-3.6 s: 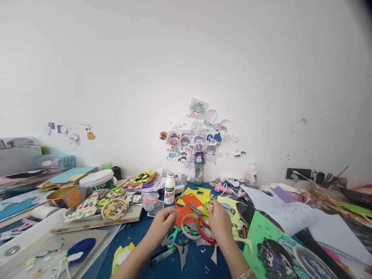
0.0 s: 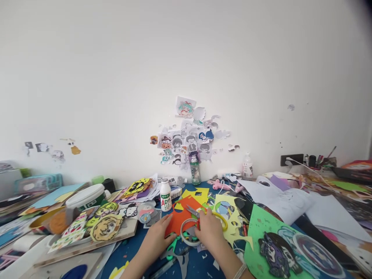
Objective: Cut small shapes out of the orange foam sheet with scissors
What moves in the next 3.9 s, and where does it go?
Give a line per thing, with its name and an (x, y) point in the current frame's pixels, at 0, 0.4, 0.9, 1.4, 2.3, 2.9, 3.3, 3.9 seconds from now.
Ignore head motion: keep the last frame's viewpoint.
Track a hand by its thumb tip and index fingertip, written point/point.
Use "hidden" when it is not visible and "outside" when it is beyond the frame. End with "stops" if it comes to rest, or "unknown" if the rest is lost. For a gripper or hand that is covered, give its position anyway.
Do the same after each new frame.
red and yellow handled scissors: (202, 219) (201, 218) (204, 210) (180, 229) (176, 253) (182, 268) (185, 277) hidden
orange foam sheet: (182, 216) (182, 216) (182, 216) (182, 216) (182, 216) (182, 216) (182, 216) (173, 203)
thin white tape roll: (191, 232) (191, 232) (191, 232) (191, 232) (191, 232) (191, 232) (192, 230) (174, 274)
left hand: (175, 233)/(172, 215) (170, 232)/(173, 223) (172, 228)/(176, 224) (165, 209)/(177, 209) (151, 208)/(158, 207) (161, 214)/(161, 213) (167, 238)/(171, 226) (157, 215)/(162, 215)
right hand: (197, 229)/(201, 214) (199, 228)/(201, 212) (201, 213)/(203, 209) (188, 214)/(177, 223) (176, 242)/(170, 246) (179, 252)/(170, 253) (194, 240)/(184, 237) outside

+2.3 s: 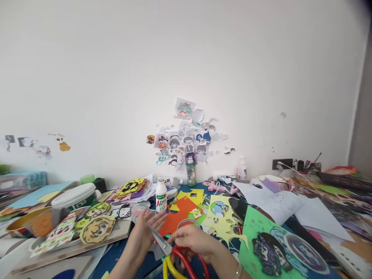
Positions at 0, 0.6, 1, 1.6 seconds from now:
red and yellow handled scissors: (173, 255) (177, 270) outside hidden
orange foam sheet: (178, 215) (178, 215) (177, 217) (168, 204)
thin white tape roll: (188, 230) (188, 230) (187, 232) (170, 277)
left hand: (147, 208)/(154, 208) (157, 215)/(157, 214) (162, 240)/(165, 228) (153, 216)/(157, 217)
right hand: (172, 243)/(166, 247) (174, 253)/(165, 255) (190, 241)/(180, 239) outside

